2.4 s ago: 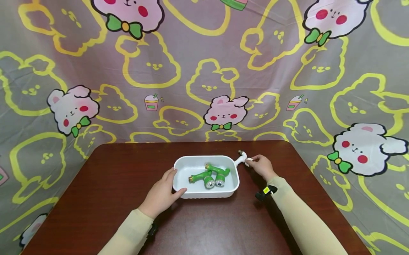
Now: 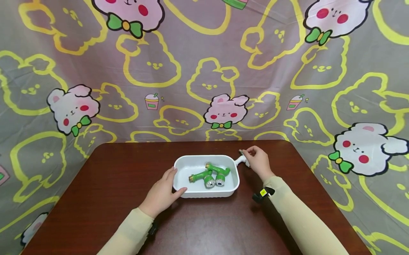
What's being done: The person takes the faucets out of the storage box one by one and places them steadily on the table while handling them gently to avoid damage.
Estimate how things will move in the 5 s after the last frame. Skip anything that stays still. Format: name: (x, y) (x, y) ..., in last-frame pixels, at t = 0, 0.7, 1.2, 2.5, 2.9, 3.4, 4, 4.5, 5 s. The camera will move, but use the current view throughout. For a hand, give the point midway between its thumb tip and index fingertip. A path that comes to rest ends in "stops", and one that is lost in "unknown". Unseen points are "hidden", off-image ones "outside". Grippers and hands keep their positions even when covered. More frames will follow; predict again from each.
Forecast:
right hand: (245, 153) (225, 161) (214, 170) (208, 182) (208, 185) (208, 185) (208, 183) (206, 181) (205, 180)

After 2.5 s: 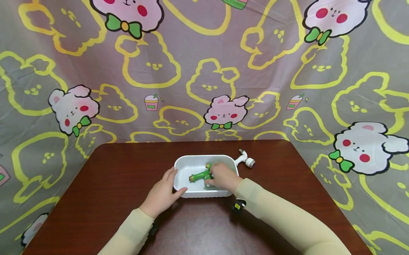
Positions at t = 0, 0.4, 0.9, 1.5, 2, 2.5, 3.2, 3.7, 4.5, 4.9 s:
green faucet with chrome knob: (203, 176) (203, 176) (202, 175) (201, 176) (200, 175) (200, 175) (200, 174) (200, 173) (204, 170) (207, 168)
right hand: (208, 182) (208, 185) (208, 185) (208, 183) (206, 181) (205, 180) (204, 177) (203, 176) (206, 172) (210, 168)

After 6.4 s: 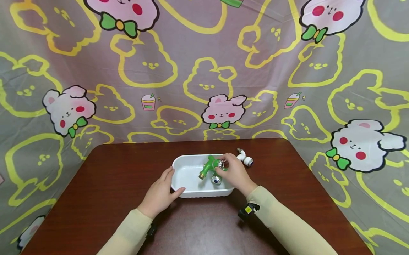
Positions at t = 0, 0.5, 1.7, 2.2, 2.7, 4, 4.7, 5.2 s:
green faucet with chrome knob: (212, 164) (216, 161) (233, 160) (241, 159) (248, 160) (255, 164) stops
right hand: (216, 165) (221, 163) (239, 162) (247, 163) (255, 162) (262, 166) stops

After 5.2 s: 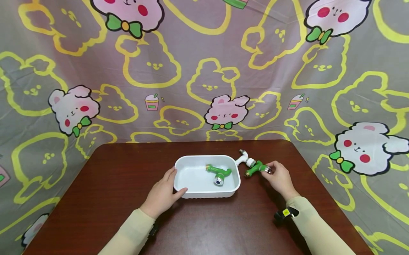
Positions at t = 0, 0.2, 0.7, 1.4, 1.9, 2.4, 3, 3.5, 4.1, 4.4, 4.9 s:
right hand: (265, 170) (265, 170) (266, 171) (266, 175) (266, 176) (267, 170) (263, 165) (256, 160) (247, 157) (241, 158) (233, 162)

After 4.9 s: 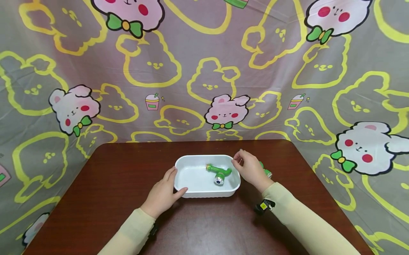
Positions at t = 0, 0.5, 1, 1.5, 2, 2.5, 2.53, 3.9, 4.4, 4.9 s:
right hand: (233, 162) (224, 168) (220, 174) (217, 177) (217, 180) stops

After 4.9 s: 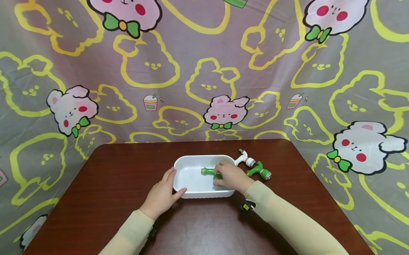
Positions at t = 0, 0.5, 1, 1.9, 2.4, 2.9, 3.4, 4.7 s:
right hand: (215, 181) (215, 181) (216, 181) (215, 180) (214, 177) (216, 179) (217, 177) (215, 171)

